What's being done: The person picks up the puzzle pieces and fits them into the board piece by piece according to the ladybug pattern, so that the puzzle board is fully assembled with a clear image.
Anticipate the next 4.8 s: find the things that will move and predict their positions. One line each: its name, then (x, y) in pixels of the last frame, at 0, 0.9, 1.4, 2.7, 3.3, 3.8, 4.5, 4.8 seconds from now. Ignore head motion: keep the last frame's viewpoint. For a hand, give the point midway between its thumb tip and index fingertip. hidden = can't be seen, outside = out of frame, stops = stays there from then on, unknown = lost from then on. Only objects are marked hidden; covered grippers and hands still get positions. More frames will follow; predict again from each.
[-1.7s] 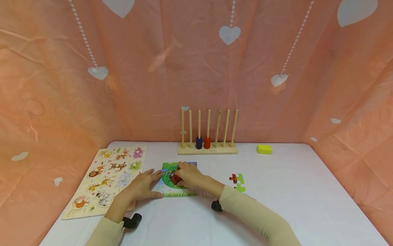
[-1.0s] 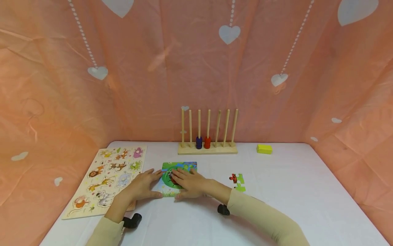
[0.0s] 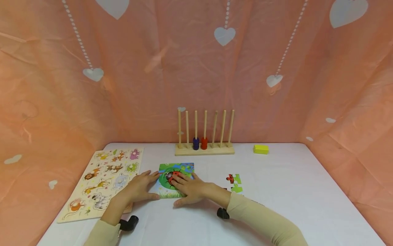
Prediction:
red and green jigsaw piece: (234, 178) (233, 179) (233, 179) (234, 178) (220, 173) (189, 176) stops

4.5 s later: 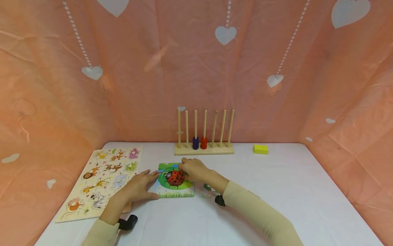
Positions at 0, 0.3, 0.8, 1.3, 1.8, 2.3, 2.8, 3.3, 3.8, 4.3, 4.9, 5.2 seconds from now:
dark green leaf corner jigsaw piece: (206, 191) (206, 191) (206, 191) (206, 191) (206, 191) (206, 191) (206, 191) (206, 191) (205, 189) (205, 190) (186, 185) (170, 184)
right hand: (180, 177) (179, 178) (178, 179) (178, 178) (178, 189) (178, 192) (180, 187) (198, 189) (200, 189) (201, 193) (183, 184) (166, 181)

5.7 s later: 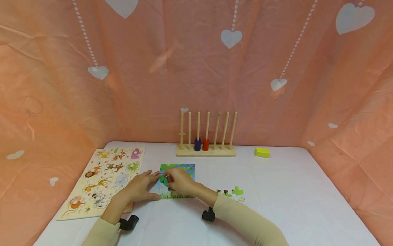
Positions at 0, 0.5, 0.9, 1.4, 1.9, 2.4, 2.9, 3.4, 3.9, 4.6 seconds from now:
right hand: (163, 182) (163, 183) (163, 183) (163, 187) (163, 187) (163, 198) unknown

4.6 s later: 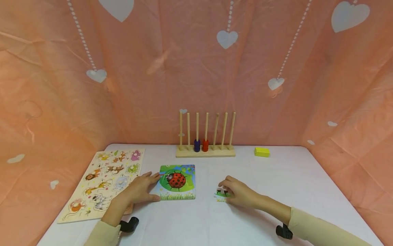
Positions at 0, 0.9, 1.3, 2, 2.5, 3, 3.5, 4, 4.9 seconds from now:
ladybug legs and grass jigsaw piece: (222, 195) (222, 195) (222, 195) (204, 192) (180, 186) (176, 189) (175, 191) stops
right hand: (220, 194) (219, 196) (220, 197) (201, 189) (177, 182) (170, 188) stops

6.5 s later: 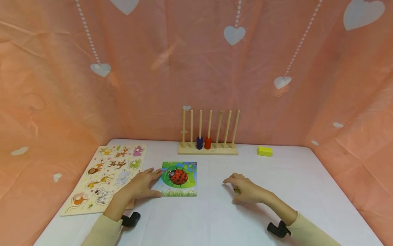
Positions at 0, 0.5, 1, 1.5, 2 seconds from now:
light green grass corner jigsaw piece: (238, 191) (240, 192) (240, 194) (225, 191) (191, 184)
right hand: (225, 192) (235, 192) (237, 196) (223, 191) (187, 183)

